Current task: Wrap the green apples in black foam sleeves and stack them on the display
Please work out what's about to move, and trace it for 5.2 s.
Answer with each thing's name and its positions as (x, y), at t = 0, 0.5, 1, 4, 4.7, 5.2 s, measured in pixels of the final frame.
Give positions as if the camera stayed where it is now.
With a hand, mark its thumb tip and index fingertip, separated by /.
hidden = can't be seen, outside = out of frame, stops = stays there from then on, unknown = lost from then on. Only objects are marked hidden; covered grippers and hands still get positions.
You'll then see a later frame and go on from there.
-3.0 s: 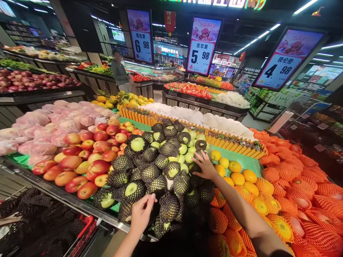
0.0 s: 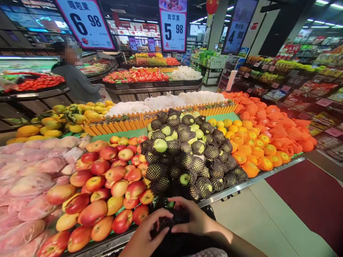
black foam net sleeve: (173, 218) (206, 207) (230, 193) (255, 165) (255, 165) (254, 180)
green apple: hidden hidden hidden (202, 143) (219, 149) (241, 166)
left hand: (166, 226)/(171, 217) (190, 193)/(197, 190) (221, 182)/(223, 183) (217, 146)/(211, 142) (224, 145)/(216, 146) (236, 163)/(239, 165)
right hand: (172, 240)/(168, 202) (224, 213)/(215, 194) (235, 196)/(227, 190) (261, 156)/(253, 154) (258, 155)/(251, 155) (266, 180)/(259, 182)

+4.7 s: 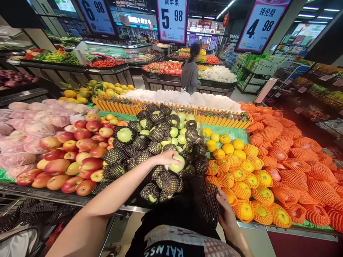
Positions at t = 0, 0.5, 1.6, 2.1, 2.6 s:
black foam net sleeve: (206, 203) (182, 221) (201, 244) (191, 229) (192, 210)
green apple: (177, 163) (182, 194) (201, 241) (192, 226) (193, 210)
left hand: (182, 160)/(179, 158) (171, 187)/(189, 191) (194, 256)/(208, 233) unknown
right hand: (216, 193)/(213, 187) (191, 230)/(188, 226) (202, 220)/(205, 220) (201, 217)/(197, 218) (187, 228)/(191, 196)

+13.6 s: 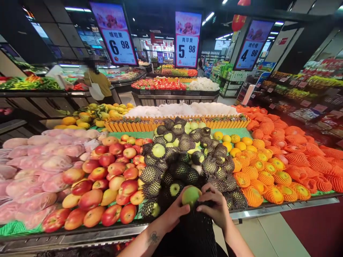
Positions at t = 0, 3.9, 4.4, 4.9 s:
black foam net sleeve: (194, 223) (172, 207) (180, 208) (207, 199)
green apple: (191, 198) (172, 203) (180, 206) (205, 200)
left hand: (189, 208)/(196, 187) (162, 227)/(172, 193) (171, 219)/(177, 195) (204, 202)/(206, 190)

